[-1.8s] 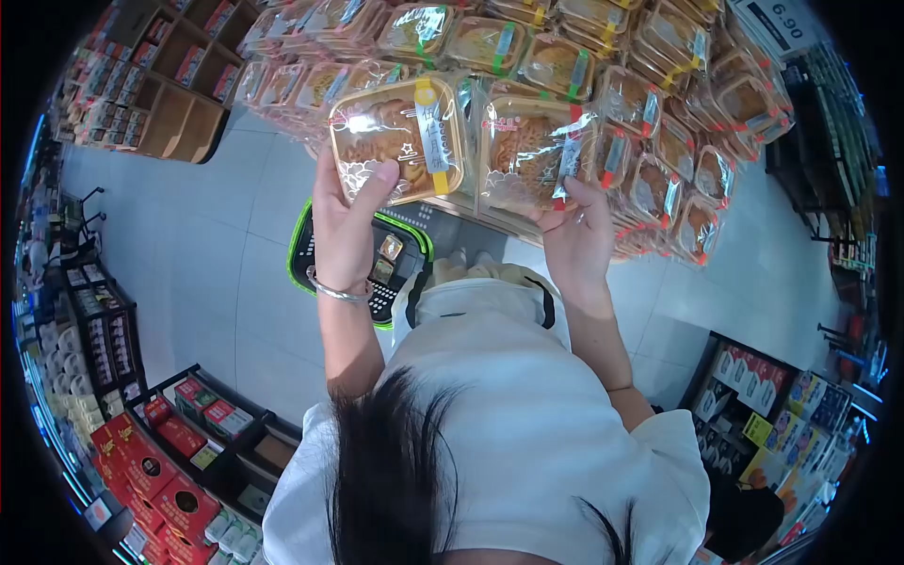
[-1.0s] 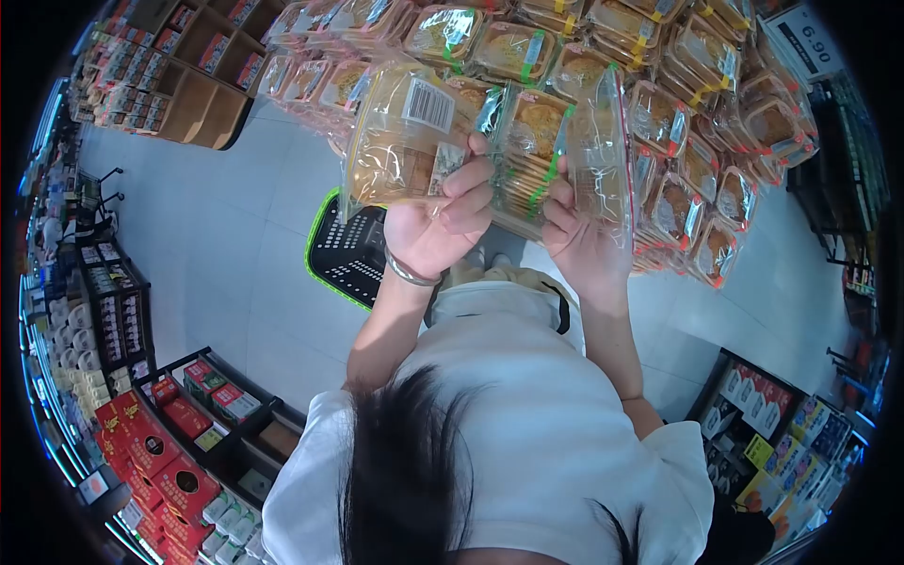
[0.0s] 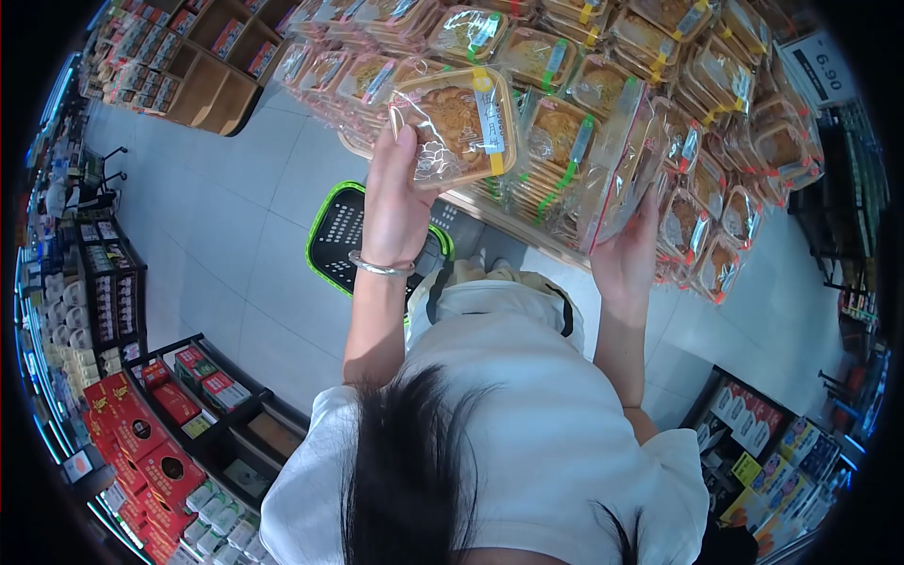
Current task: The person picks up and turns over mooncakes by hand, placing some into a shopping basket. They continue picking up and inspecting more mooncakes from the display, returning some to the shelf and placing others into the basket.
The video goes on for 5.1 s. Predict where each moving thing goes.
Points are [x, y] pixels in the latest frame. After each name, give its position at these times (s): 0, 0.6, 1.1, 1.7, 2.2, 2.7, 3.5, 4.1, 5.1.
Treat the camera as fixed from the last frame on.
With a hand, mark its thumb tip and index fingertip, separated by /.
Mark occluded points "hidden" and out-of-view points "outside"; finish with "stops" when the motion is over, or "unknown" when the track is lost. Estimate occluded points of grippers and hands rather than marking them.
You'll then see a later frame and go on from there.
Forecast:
yellow-label mooncake pack, deep floral pattern: [452, 127] [447, 141] [494, 123] [509, 147] [417, 177] [341, 249] [376, 261] [403, 256] [414, 267]
red-label mooncake pack: [619, 167] [540, 168] [515, 179] [516, 219] [456, 229] [381, 275] [394, 266] [415, 259] [425, 267]
left hand: [397, 132]/[425, 109] [436, 148]/[444, 116] [482, 209]/[455, 130] [492, 252]/[462, 136] [426, 276]/[392, 187] [354, 290]/[334, 257] [380, 266]/[378, 270] [402, 257]/[402, 258] [422, 273]/[410, 280]
right hand: [649, 189]/[620, 162] [580, 199]/[570, 176] [555, 198]/[555, 171] [544, 247]/[557, 169] [464, 239]/[459, 188] [359, 265]/[355, 244] [378, 255]/[381, 255] [407, 254]/[412, 257] [421, 261]/[424, 259]

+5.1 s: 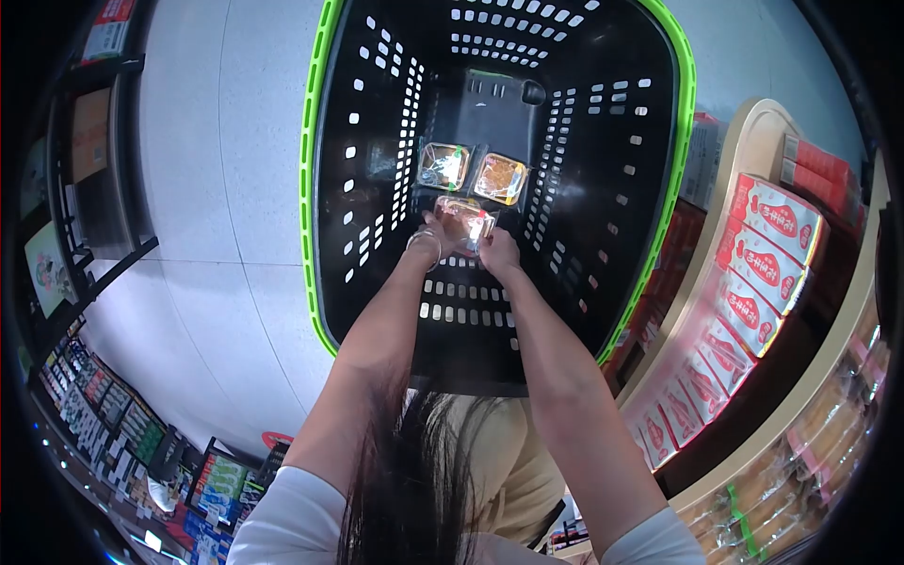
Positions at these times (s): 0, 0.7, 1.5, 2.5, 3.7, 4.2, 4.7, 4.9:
red-label mooncake pack: [465, 229] [505, 223] stops
green-label mooncake pack: [444, 167] [444, 167] [444, 167] [443, 164] [423, 213] outside hidden hidden
yellow-label mooncake pack: [500, 178] [500, 178] [500, 178] [500, 158] [519, 266] outside hidden hidden
left hand: [456, 247]/[426, 215] [446, 248]/[446, 230] [495, 386]/[490, 358] [440, 175]/[440, 180] [390, 245]/[388, 259] outside unknown
right hand: [481, 239]/[486, 239] [511, 242]/[527, 236] [525, 352]/[521, 343] [506, 158]/[529, 156] [530, 299]/[527, 299] outside unknown

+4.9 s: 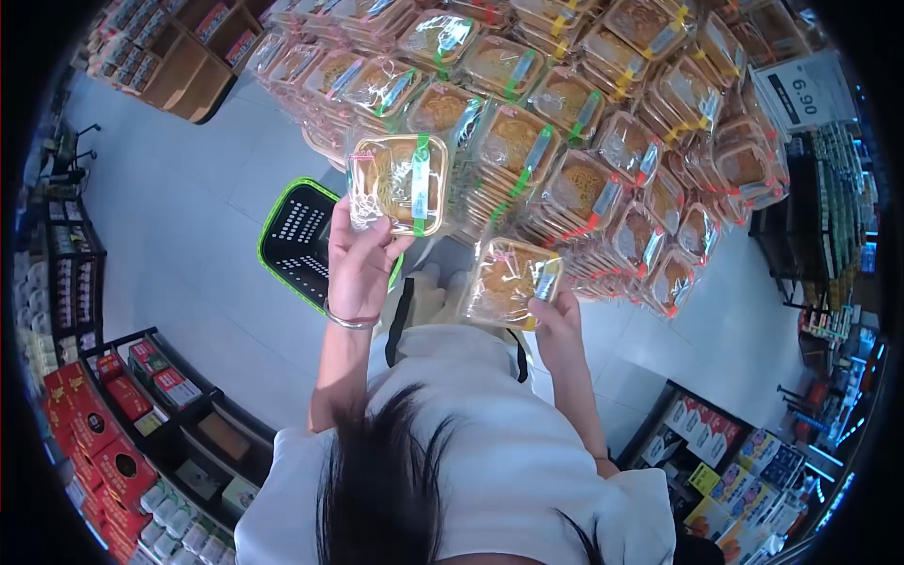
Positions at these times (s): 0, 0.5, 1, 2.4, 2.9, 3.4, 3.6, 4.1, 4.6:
green-label mooncake pack: [398, 184] [486, 143] [490, 177] [480, 223] [491, 234] [489, 205] [486, 205] [485, 211] [477, 189]
yellow-label mooncake pack: [514, 282] [618, 221] [590, 227] [583, 260] [579, 257] [613, 234] [615, 236] [604, 240] [620, 244]
left hand: [384, 223]/[370, 188] [450, 186]/[443, 121] [443, 198]/[453, 150] [456, 209]/[458, 171] [461, 197]/[480, 189] [497, 215]/[534, 239] [501, 217]/[534, 238] [476, 203]/[517, 202] [448, 191]/[448, 148]
right hand: [531, 303]/[536, 268] [626, 249]/[637, 220] [596, 249]/[610, 220] [588, 280]/[599, 246] [590, 267]/[582, 233] [587, 241]/[542, 226] [584, 242]/[546, 230] [599, 253]/[557, 229] [629, 258]/[640, 230]

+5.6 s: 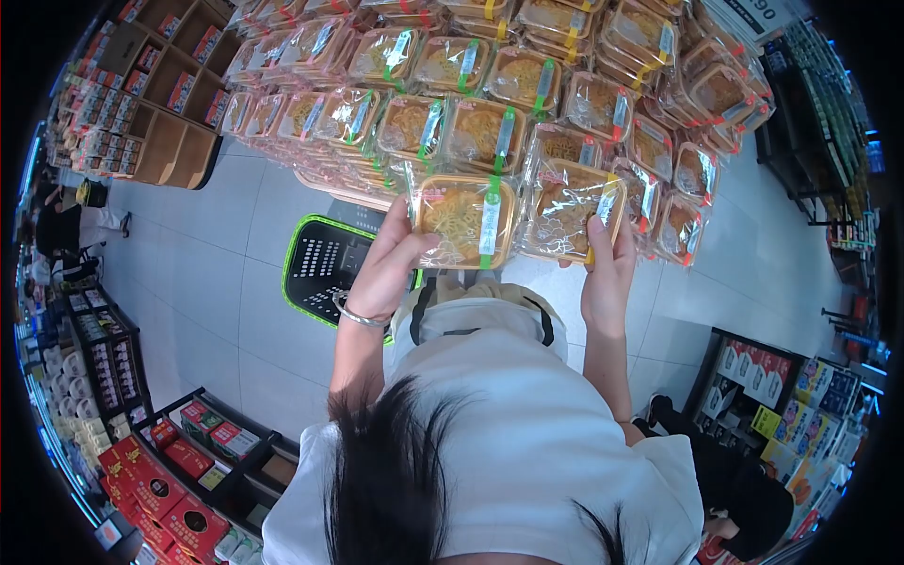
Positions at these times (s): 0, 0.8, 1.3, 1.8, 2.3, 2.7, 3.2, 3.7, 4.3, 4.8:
green-label mooncake pack: [462, 222] [451, 182] [419, 130] [404, 124] stops
yellow-label mooncake pack: [573, 210] [589, 194] [603, 172] [612, 146] [647, 96] [694, 66] [662, 14] [649, 7] [650, 14] [651, 18]
left hand: [435, 241]/[432, 186] [421, 195]/[419, 155] [390, 136]/[376, 121] [372, 124]/[370, 114] [392, 130]/[373, 111] [410, 140]/[369, 94] [409, 155]/[387, 105] [408, 151]/[388, 115] stops
right hand: [598, 218]/[595, 199] [611, 203]/[612, 186] [622, 183]/[625, 168] [631, 155]/[639, 141] [667, 111]/[673, 103] [714, 92]/[712, 85] [687, 19]/[680, 32] [672, 16]/[679, 44] [675, 20]/[685, 49] [665, 32]/[693, 14]

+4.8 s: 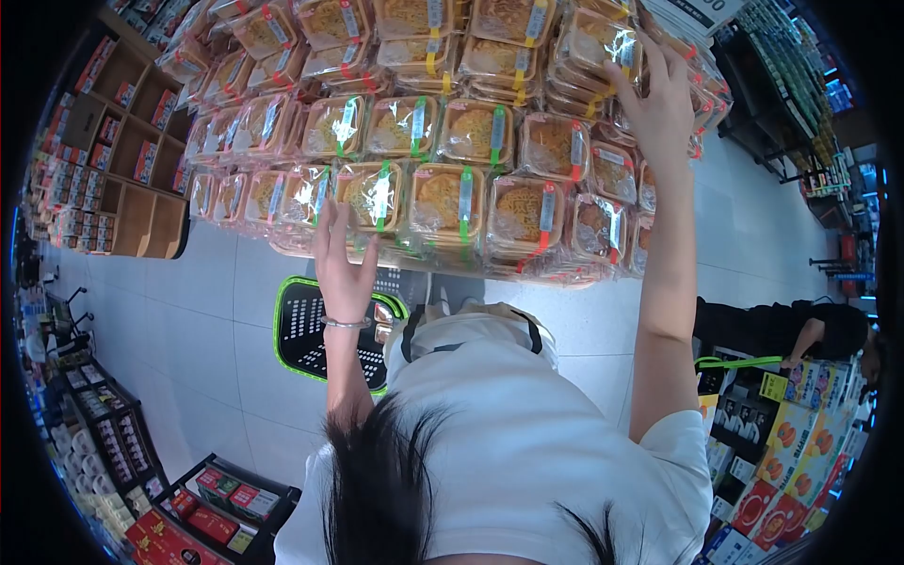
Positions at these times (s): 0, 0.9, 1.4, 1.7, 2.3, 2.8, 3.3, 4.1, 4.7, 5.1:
yellow-label mooncake pack, deep floral pattern: [383, 332] [383, 332] [383, 332] [383, 332] [383, 332] [383, 332] [383, 332] [382, 333] [342, 361] [327, 382]
red-label mooncake pack: [384, 314] [384, 314] [384, 314] [384, 314] [384, 314] [384, 314] [384, 314] [383, 316] [352, 333] [351, 342]
left hand: [371, 239]/[349, 206] [367, 249]/[351, 218] [364, 274]/[342, 252] [407, 339]/[401, 318] [392, 399]/[375, 382] [355, 380]/[347, 377] [368, 349]/[369, 348] [383, 336]/[387, 339] [347, 362]/[348, 372] [327, 386]/[325, 390]
right hand: [614, 66]/[643, 40] [613, 84]/[629, 45] [541, 235]/[538, 215] [451, 331]/[446, 320] [412, 362]/[409, 352] [367, 354]/[365, 344] [369, 326]/[368, 323] [379, 318]/[373, 315] [343, 336]/[342, 330] [340, 341]/[335, 333]

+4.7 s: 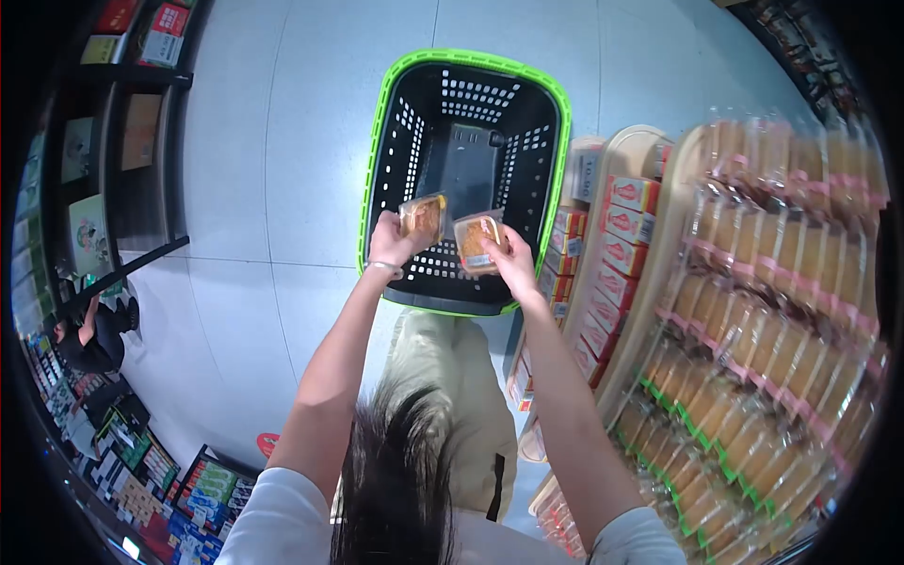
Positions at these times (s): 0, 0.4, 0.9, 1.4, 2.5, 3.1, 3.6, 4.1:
yellow-label mooncake pack, deep floral pattern: [422, 219] [457, 418] outside hidden hidden hidden hidden hidden
red-label mooncake pack: [480, 242] [545, 410] outside outside outside outside outside outside
left hand: [422, 231]/[399, 225] [438, 395]/[422, 380] outside unknown
right hand: [484, 242]/[490, 228] [573, 444]/[579, 399] outside unknown

